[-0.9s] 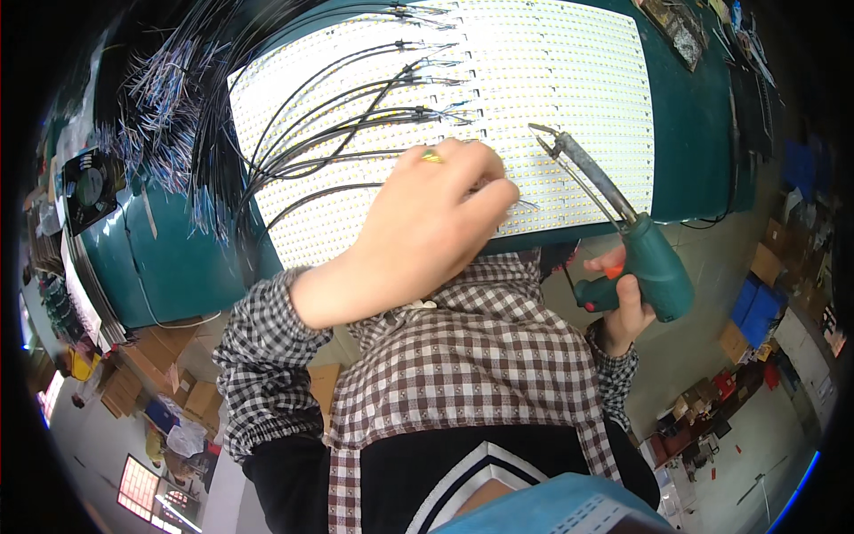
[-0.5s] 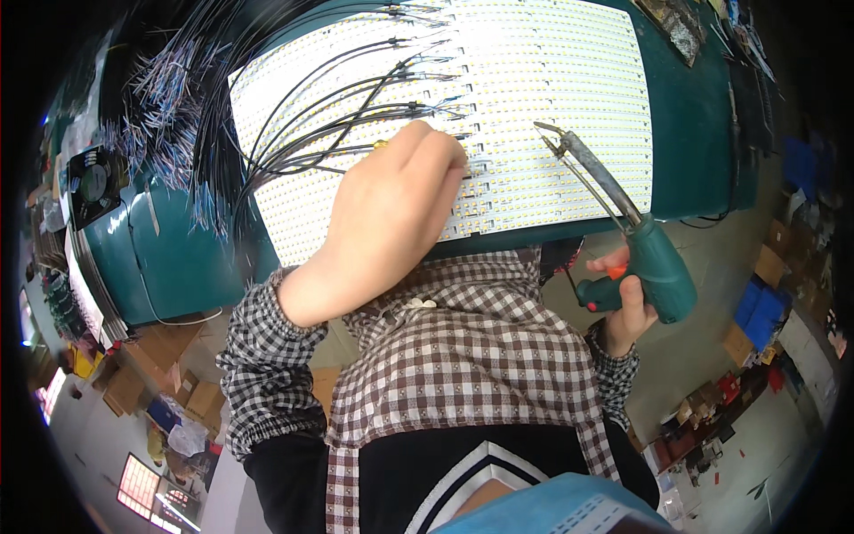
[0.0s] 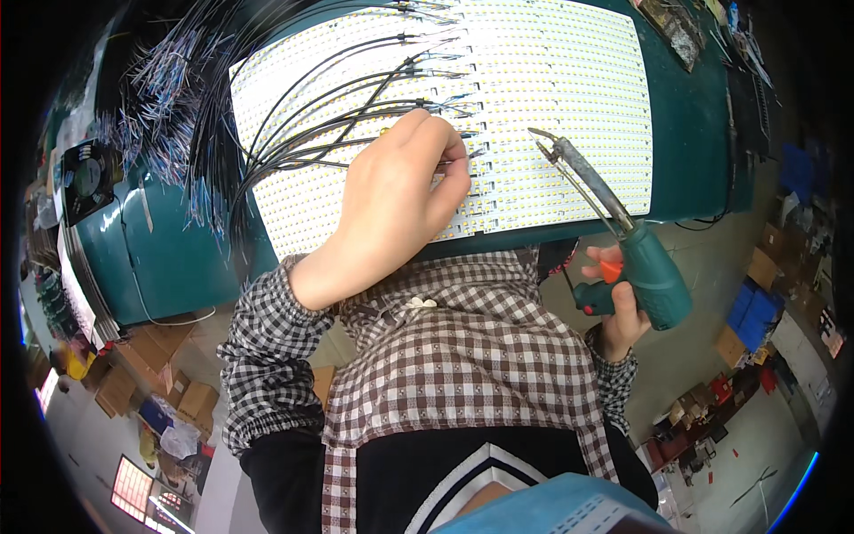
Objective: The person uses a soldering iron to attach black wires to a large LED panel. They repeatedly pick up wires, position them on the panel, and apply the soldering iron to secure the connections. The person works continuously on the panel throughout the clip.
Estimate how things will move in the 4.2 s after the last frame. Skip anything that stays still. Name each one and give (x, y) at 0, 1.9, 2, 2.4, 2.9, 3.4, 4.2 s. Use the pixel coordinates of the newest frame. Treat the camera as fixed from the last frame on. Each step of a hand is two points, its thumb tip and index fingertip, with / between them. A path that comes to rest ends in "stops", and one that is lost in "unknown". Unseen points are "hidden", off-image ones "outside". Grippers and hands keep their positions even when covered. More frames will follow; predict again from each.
green soldering gun: (636, 250) (601, 253) (601, 254) (613, 248) (652, 219) (709, 184) (727, 172)
black wire: (324, 163) hidden (318, 156) (315, 163) (328, 144) (346, 100) (346, 100)
grey fan power cable: (135, 283) (135, 283) (135, 283) (135, 283) (135, 283) (135, 283) (123, 334)
right hand: (621, 283)/(620, 238) (571, 295)/(594, 248) (574, 294)/(592, 250) (593, 286)/(592, 259) (645, 255)/(639, 211) (714, 215)/(688, 169) (728, 207)/(703, 150)

